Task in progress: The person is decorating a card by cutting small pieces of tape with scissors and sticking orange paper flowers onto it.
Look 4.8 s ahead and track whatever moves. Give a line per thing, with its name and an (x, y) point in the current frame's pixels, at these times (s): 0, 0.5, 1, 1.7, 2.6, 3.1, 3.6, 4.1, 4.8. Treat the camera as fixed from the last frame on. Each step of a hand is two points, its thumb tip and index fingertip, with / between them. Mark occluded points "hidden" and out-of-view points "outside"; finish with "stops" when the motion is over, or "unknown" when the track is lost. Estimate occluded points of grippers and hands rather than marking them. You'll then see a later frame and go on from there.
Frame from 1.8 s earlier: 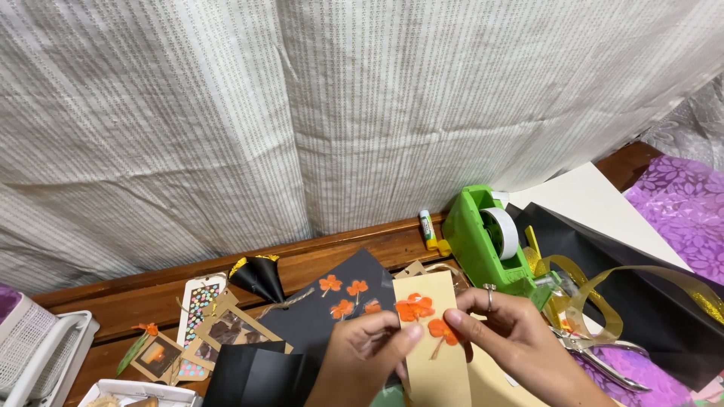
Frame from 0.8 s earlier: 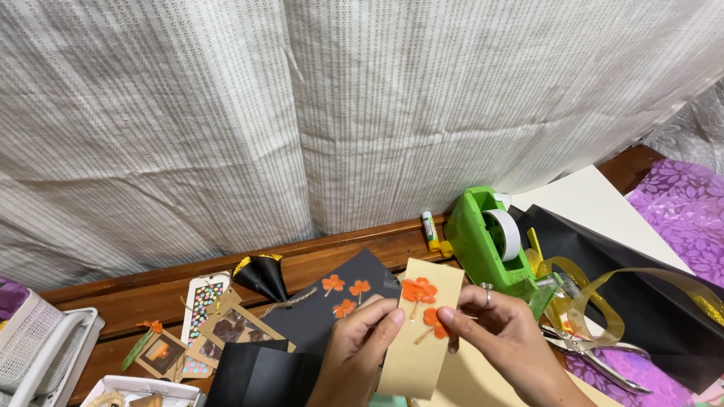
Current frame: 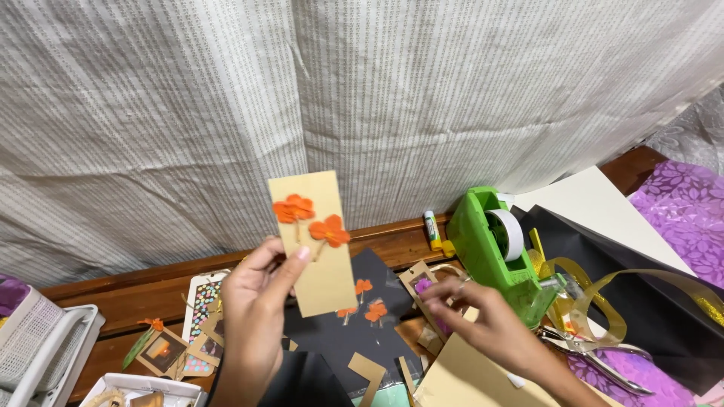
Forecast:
tan card with orange flowers: (313, 243) (295, 232) (293, 230) (346, 260) (381, 285) (381, 283) (384, 285) stops
orange paper flower: (362, 287) (357, 288) (358, 286) (387, 344) (358, 282) (371, 278) (369, 299) stops
left hand: (307, 253)/(315, 252) (289, 240)/(301, 234) (285, 238)/(299, 235) (311, 244)/(350, 251) (378, 299)/(389, 283) (383, 296)/(388, 277) (377, 293)/(388, 288) (377, 290)/(393, 292) (375, 299)/(392, 289)
right hand: (433, 309)/(419, 301) (369, 294)/(364, 286) (363, 291)/(365, 276) (397, 345)/(399, 328) (382, 280)/(382, 257) (388, 310)/(408, 260) (394, 316)/(411, 263) (395, 318)/(410, 263) (403, 317)/(410, 259)

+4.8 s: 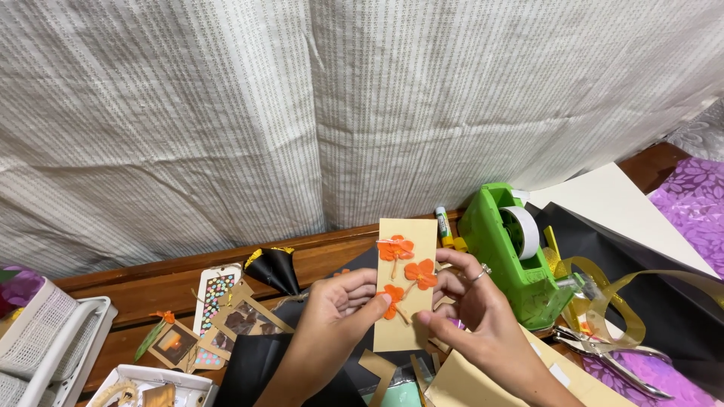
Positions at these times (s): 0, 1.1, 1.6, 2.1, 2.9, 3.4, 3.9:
tan card with orange flowers: (405, 285) (408, 281) (408, 281) (402, 276) (383, 267) (349, 336) (351, 329)
orange paper flower: (391, 301) (398, 292) (398, 287) (395, 285) (403, 316) hidden hidden
left hand: (393, 295)/(409, 286) (398, 287)/(413, 281) (403, 296)/(414, 283) (399, 293)/(410, 282) (376, 282)/(386, 263) (343, 333)/(338, 314) (391, 405)/(399, 350)
right hand: (421, 314)/(427, 256) (418, 312)/(407, 280) (413, 309)/(411, 306) (411, 310)/(420, 288) (414, 323)/(409, 302) outside/(419, 403) outside

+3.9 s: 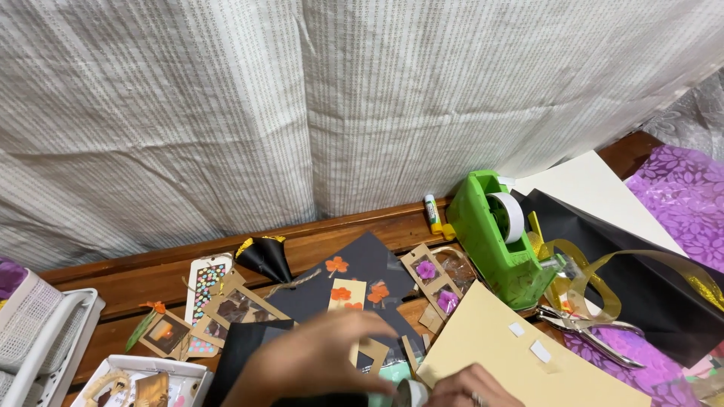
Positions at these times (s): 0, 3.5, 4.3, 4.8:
black-handled scissors: hidden (498, 393) (503, 389) (484, 388)
left hand: (383, 385)/(391, 333) (415, 399)/(444, 361) (415, 398)/(444, 364) (416, 400)/(446, 367)
right hand: (419, 406)/outside outside/(529, 385) outside/(528, 380) outside/(511, 379)

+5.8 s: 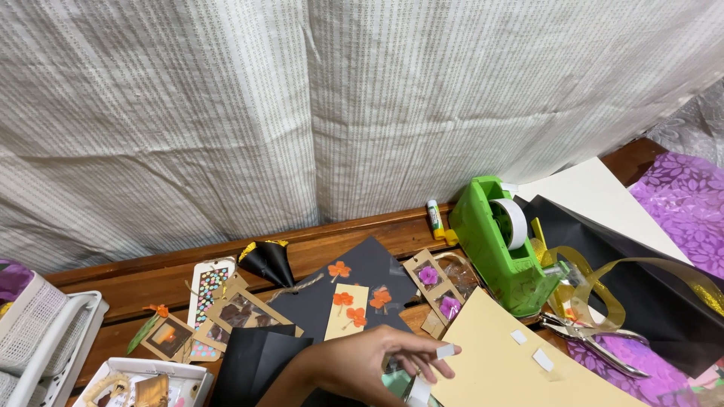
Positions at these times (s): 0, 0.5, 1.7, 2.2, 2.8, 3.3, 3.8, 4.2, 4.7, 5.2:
tan card with orange flowers: (345, 318) (345, 318) (342, 340) (398, 286) (401, 283) (410, 280) (407, 280) (402, 270) (412, 275) (431, 309)
small piece of white tape: (446, 350) (416, 337) (349, 254) (429, 172) (405, 299) (398, 288) (395, 289) (397, 288) (399, 286) (414, 296)
left hand: (416, 406)/(457, 345) (399, 305)/(426, 335) (352, 265)/(331, 253) (392, 303)/(394, 266) (399, 302)/(416, 271) (407, 304)/(412, 267) (405, 298)/(410, 286) (396, 305)/(387, 263) (409, 307)/(414, 271) (423, 319)/(435, 311)
right hand: outside (429, 350)/(424, 332) (354, 325)/(354, 255) (410, 244)/(433, 174) (409, 293)/(428, 295) (398, 287)/(413, 288) (391, 287)/(409, 286) (390, 280)/(402, 273) (451, 258)/(450, 215) (455, 306)/(446, 307)

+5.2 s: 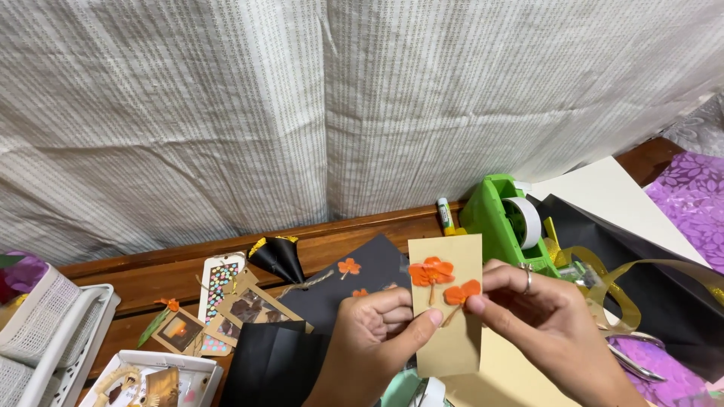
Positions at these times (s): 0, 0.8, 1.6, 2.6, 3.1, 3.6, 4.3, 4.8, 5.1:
tan card with orange flowers: (447, 305) (469, 299) (453, 299) (446, 300) (442, 300) (444, 297) (457, 285) (352, 215) (330, 204)
small piece of white tape: (429, 292) (451, 308) (442, 300) (440, 302) (438, 302) (441, 304) (445, 304) (417, 311) (412, 349)
left hand: (439, 315)/(451, 308) (448, 330)/(448, 326) (446, 336)/(451, 309) (443, 335)/(438, 345) (439, 333)/(450, 335) (440, 331)/(445, 346) (434, 321)/(418, 349) (358, 262)/(353, 223) (335, 251)/(331, 219)
right hand: (472, 302)/(462, 304) (499, 297)/(489, 288) (450, 311)/(452, 296) (449, 314)/(451, 301) (446, 317)/(448, 301) (447, 314)/(450, 301) (447, 318)/(457, 312) (425, 327)/(430, 328) (434, 341)/(425, 348)

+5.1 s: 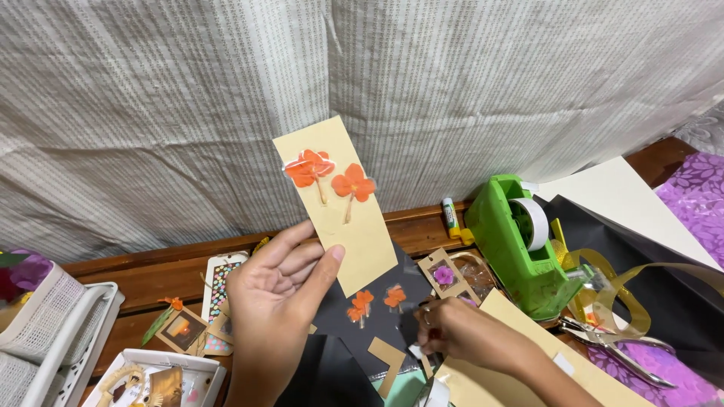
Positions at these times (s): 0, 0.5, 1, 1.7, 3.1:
tan card with orange flowers: (336, 206) (331, 205) (329, 203) (327, 202) (432, 251)
orange paper flower: (395, 296) (395, 296) (393, 299) (390, 303) (430, 305)
left hand: (340, 253)/(336, 221) (337, 254)/(330, 220) (335, 252)/(330, 220) (332, 252)/(326, 219) (418, 299)/(416, 256)
right hand: (439, 344)/(430, 351) (397, 316)/(402, 316) (378, 313)/(377, 314) (361, 274)/(361, 256) (447, 329)/(445, 316)

